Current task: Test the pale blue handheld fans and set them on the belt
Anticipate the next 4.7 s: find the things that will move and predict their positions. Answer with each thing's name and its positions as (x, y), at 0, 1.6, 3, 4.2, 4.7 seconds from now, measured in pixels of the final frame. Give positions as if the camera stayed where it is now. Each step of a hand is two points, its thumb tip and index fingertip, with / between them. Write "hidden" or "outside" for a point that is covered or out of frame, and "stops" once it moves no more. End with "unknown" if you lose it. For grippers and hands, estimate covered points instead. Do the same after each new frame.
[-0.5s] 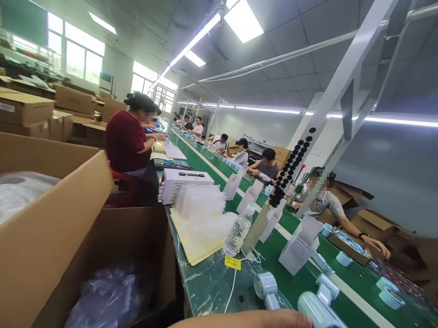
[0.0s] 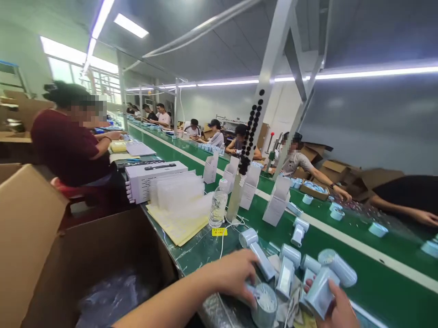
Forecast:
pale blue handheld fan: (327, 280) (272, 274) hidden hidden hidden
left hand: (256, 314)/(252, 293) (260, 255)/(260, 248) outside unknown
right hand: (324, 278)/(317, 275) (278, 297)/(270, 268) unknown

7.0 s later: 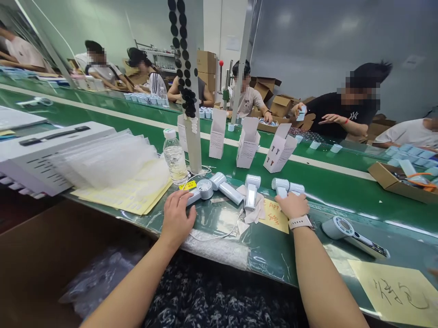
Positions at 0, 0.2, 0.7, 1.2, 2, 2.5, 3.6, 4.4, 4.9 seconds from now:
pale blue handheld fan: (281, 189) (287, 194) (224, 231) (208, 227) (202, 234) (205, 234) (189, 228) (181, 235) (181, 231)
pale blue handheld fan: (297, 190) (302, 193) (243, 223) (226, 222) (222, 231) (224, 233) (211, 221) (207, 226) (202, 217)
white charging cable: (205, 239) (205, 239) (205, 239) (205, 239) (177, 225) (177, 225) (196, 284) (201, 294) (219, 293)
left hand: (192, 204)/(194, 195) (197, 217)/(201, 212) (232, 221)/(234, 218) (199, 214)/(215, 224) (192, 217)/(211, 234) (195, 216)/(214, 233) (168, 219)/(201, 229) (155, 232)/(196, 239) (150, 227)/(191, 216)
right hand: (279, 196)/(287, 197) (286, 199)/(285, 203) (224, 252)/(229, 228) (327, 221)/(325, 217) (236, 211)/(238, 214) (239, 212)/(241, 212) (206, 276)/(203, 294) (214, 268)/(212, 291) (226, 258)/(229, 280)

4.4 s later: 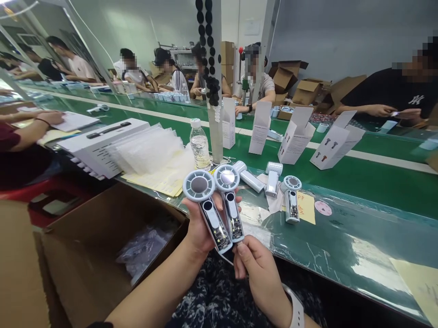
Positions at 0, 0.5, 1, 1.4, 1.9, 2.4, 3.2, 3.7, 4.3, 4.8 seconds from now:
pale blue handheld fan: (207, 209) (207, 205) (220, 231) (229, 213) (230, 223) (231, 222) (231, 223) (233, 225) (240, 228) (234, 235)
pale blue handheld fan: (231, 201) (226, 193) (255, 210) (270, 219) (271, 226) (268, 223) (265, 225) (268, 227) (269, 234) (275, 242)
white charging cable: (226, 260) (243, 259) (207, 205) stops
left hand: (187, 201)/(220, 213) (183, 196)/(216, 193) (225, 234)/(226, 200) (226, 202)/(237, 214) (240, 244)/(242, 220) (240, 242)/(241, 224) (239, 232)/(240, 222) (242, 234)/(242, 223) (236, 226)/(238, 216) (234, 229)/(248, 235)
right hand: (236, 241)/(235, 261) (248, 232)/(250, 253) (257, 241)/(250, 212) (259, 241)/(259, 220) (265, 239)/(259, 226) (264, 235)/(257, 229) (263, 231)/(255, 225) (263, 229)/(258, 229) (277, 227)/(260, 224) (281, 225)/(267, 237)

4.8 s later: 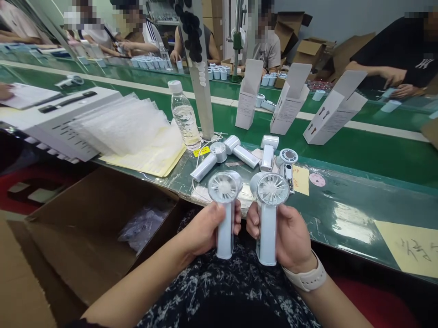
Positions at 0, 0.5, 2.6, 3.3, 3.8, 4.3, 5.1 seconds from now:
pale blue handheld fan: (225, 212) (229, 205) (199, 202) (217, 223) (252, 200) (395, 193) (427, 204)
pale blue handheld fan: (269, 216) (265, 208) hidden (254, 214) (287, 192) (426, 199) outside
pale blue handheld fan: (287, 168) (287, 168) (287, 168) (287, 168) (287, 168) (287, 168) (311, 165)
left hand: (225, 207)/(241, 210) (230, 209)/(233, 194) (210, 206)/(212, 206) (201, 210)/(227, 197) (231, 193)/(240, 181) (235, 198)/(239, 189) (232, 197)/(237, 189)
right hand: (276, 199)/(260, 212) (278, 199)/(265, 197) unknown

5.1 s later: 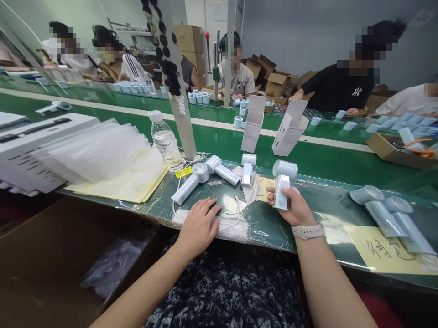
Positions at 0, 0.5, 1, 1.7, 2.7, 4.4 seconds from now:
pale blue handheld fan: (283, 183) (280, 177) (280, 174) (279, 176) (186, 206) (193, 213)
white charging cable: (229, 226) (229, 226) (229, 226) (229, 226) (217, 244) (188, 284)
left hand: (217, 219)/(221, 209) (217, 218)/(221, 209) (217, 217)/(221, 208) (218, 217)/(221, 208) (203, 214)/(195, 197) (208, 232)/(200, 215)
right hand: (279, 187)/(275, 186) (278, 183)/(278, 173) (276, 185)/(282, 173) (278, 184)/(280, 177) (231, 215)/(226, 216) (200, 257)/(199, 271)

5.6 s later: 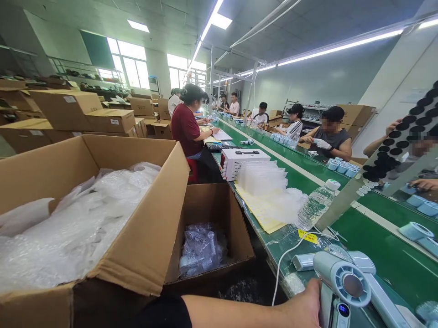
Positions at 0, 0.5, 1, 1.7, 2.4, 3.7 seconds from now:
pale blue handheld fan: hidden (341, 303) (347, 308) (349, 309) (351, 312) (349, 312)

